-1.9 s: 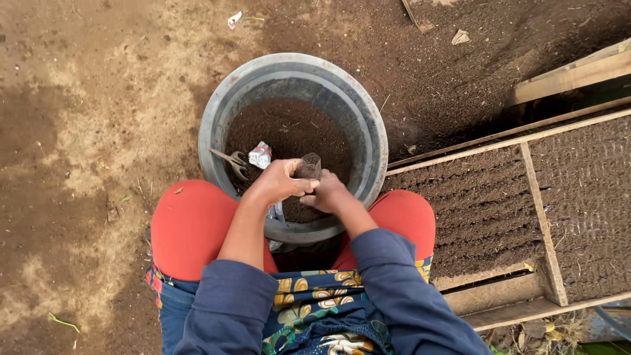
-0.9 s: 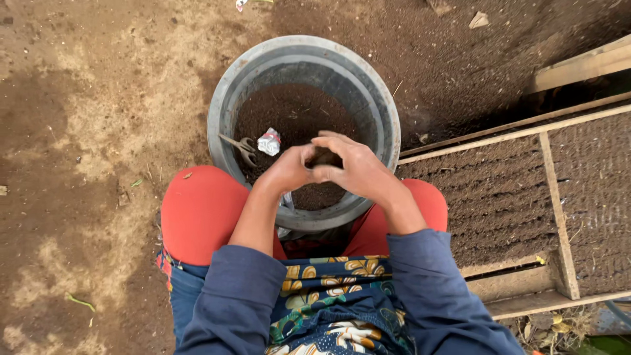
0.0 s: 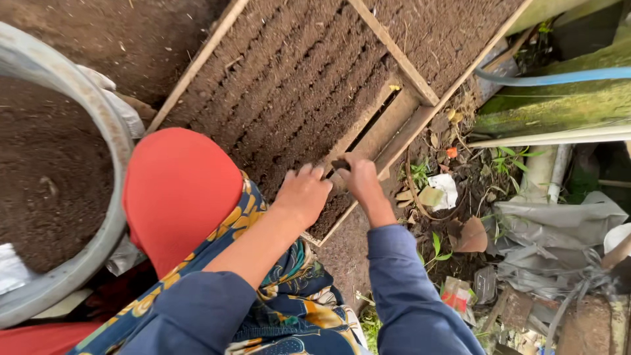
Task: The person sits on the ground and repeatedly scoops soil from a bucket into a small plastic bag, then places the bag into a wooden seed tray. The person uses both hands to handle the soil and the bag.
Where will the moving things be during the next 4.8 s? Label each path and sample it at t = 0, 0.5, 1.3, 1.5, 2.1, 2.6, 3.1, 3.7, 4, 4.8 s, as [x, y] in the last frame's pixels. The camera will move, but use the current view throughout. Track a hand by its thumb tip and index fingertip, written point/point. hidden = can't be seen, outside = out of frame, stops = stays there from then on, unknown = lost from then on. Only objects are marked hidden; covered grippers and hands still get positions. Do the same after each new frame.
small clear plastic bag: [339, 166] [319, 178] [272, 207] [255, 217] [255, 217] [255, 217] [255, 217] hidden hidden hidden
left hand: [315, 201]/[325, 190] [306, 212]/[309, 210] [38, 241]/[0, 239] outside outside outside outside outside outside/[5, 211] outside
right hand: [336, 176]/[337, 164] [302, 165]/[311, 171] outside outside outside outside [10, 226]/[12, 204] outside outside [43, 228]/[37, 206]

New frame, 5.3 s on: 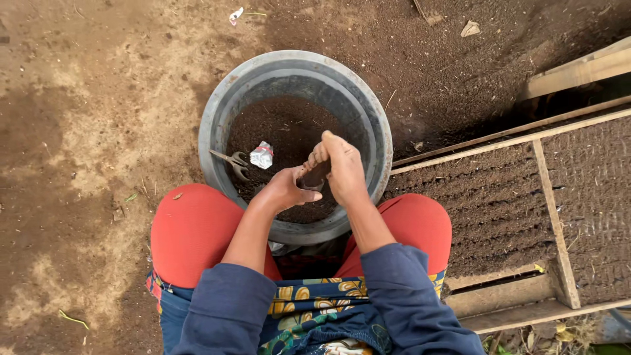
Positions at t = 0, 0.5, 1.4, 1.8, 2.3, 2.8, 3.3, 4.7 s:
small clear plastic bag: [311, 181] [318, 180] [453, 300] hidden hidden hidden hidden hidden
small clear plastic bag: hidden hidden hidden hidden hidden [268, 193] [289, 181] [296, 182]
left hand: [325, 195]/[314, 169] [312, 191]/[307, 163] [437, 316]/[448, 315] [436, 321]/[441, 313] [311, 179]/[316, 182] [265, 187]/[258, 186] [286, 179]/[284, 170] [290, 182]/[297, 174]
right hand: [326, 131]/[324, 158] [316, 188]/[315, 174] [447, 311]/[449, 299] [430, 297]/[433, 288] [434, 210]/[432, 204] [311, 188]/[303, 186] [290, 177]/[294, 167] [308, 132]/[305, 139]

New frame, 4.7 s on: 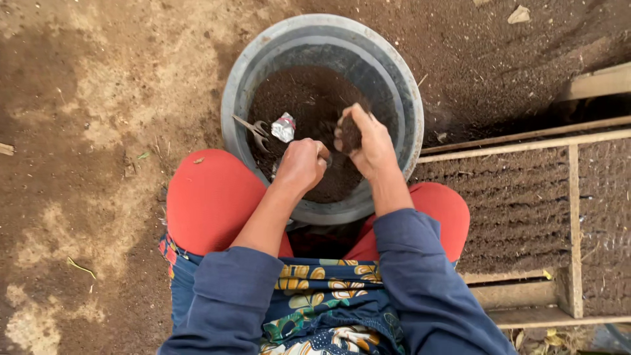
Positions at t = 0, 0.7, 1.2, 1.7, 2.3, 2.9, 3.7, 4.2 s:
small clear plastic bag: [324, 161] [337, 164] [332, 149] [334, 166] [344, 166] [536, 251] hidden hidden
left hand: [318, 160]/[326, 153] [333, 163]/[341, 152] [337, 168]/[336, 159] [347, 181]/[342, 156] [340, 176]/[339, 155] [444, 221]/[468, 201] [442, 344]/[449, 336] [334, 164]/[339, 151]
right hand: [346, 110]/[341, 117] [346, 172]/[336, 164] [348, 165]/[349, 145] [380, 112]/[371, 132] [343, 176]/[340, 156] [521, 253]/[532, 239] [459, 288]/[457, 286] [443, 280]/[449, 277]

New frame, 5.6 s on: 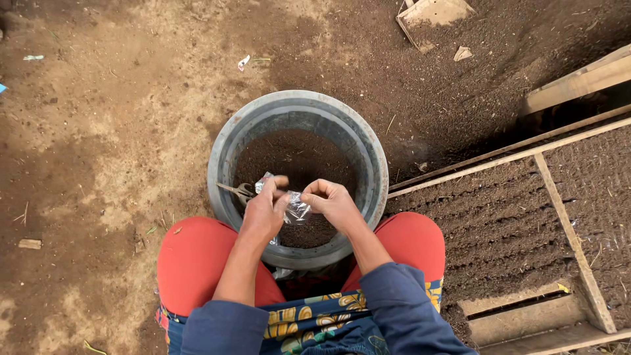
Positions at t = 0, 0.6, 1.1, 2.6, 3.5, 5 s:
small clear plastic bag: [295, 205] [279, 214] [298, 206] [304, 196] [310, 204] hidden
left hand: [288, 195]/[292, 189] [270, 205]/[278, 207] [296, 208]/[305, 201] [314, 209]/[311, 195] [312, 212]/[310, 200] [421, 270]/[424, 270]
right hand: [298, 200]/[302, 198] [296, 193]/[300, 177] [316, 164]/[313, 164] [303, 228]/[311, 214] [307, 214]/[301, 196] [460, 304]/[459, 303]

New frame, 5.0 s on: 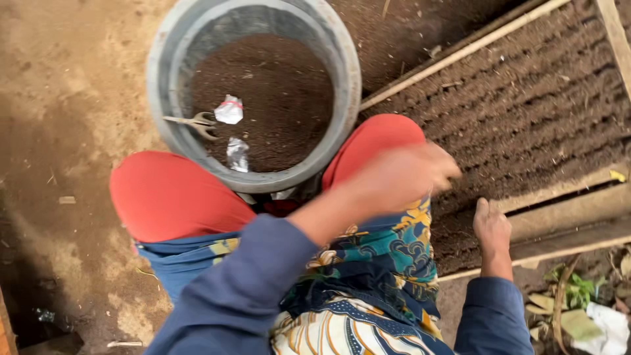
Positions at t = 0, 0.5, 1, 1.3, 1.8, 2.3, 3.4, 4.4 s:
small clear plastic bag: hidden [246, 138] [225, 122] [232, 122] [223, 125] [233, 122] [268, 115] [274, 119]
left hand: [405, 173]/[409, 173] [245, 143]/[239, 137] [218, 124]/[219, 119] [227, 125]/[225, 121] [210, 110]/[215, 106] [220, 118]/[232, 120] [260, 120]/[267, 95] [283, 130]/[279, 104]
right hand: [482, 205]/[483, 205] [360, 85]/[357, 81] [223, 122]/[232, 115] [224, 117]/[230, 107] [221, 125]/[229, 119] [248, 131]/[255, 118] [279, 122]/[267, 113] [228, 63]/[240, 90]

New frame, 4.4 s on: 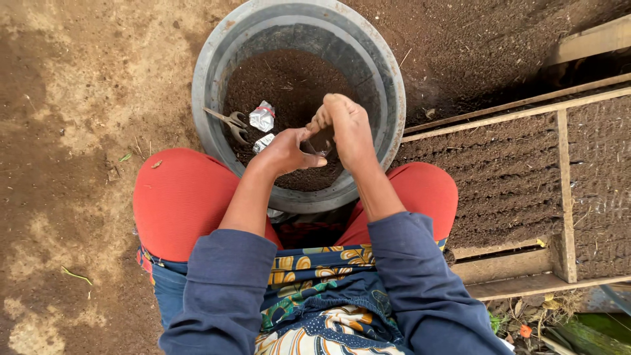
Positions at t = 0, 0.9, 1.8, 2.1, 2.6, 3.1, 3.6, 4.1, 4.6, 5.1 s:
small clear plastic bag: [317, 146] [521, 226] hidden hidden hidden hidden hidden hidden hidden hidden
small clear plastic bag: hidden hidden hidden hidden [289, 129] [286, 144] [257, 138] [292, 139] [296, 137] [300, 128]
left hand: [327, 160]/[322, 132] [478, 220]/[497, 208] [433, 184]/[437, 181] [261, 137]/[247, 134] [279, 135]/[278, 117] [282, 138]/[287, 118] [243, 130]/[252, 139] [292, 145]/[296, 138] [297, 144]/[300, 135] [308, 144]/[307, 132]
right hand: [324, 94]/[327, 122] [509, 228]/[517, 215] [460, 253]/[471, 253] [424, 138]/[431, 138] [292, 141]/[298, 133] [287, 143]/[294, 140] [265, 131]/[272, 110] [310, 85]/[299, 90] [310, 132]/[299, 129] [320, 137]/[310, 129]

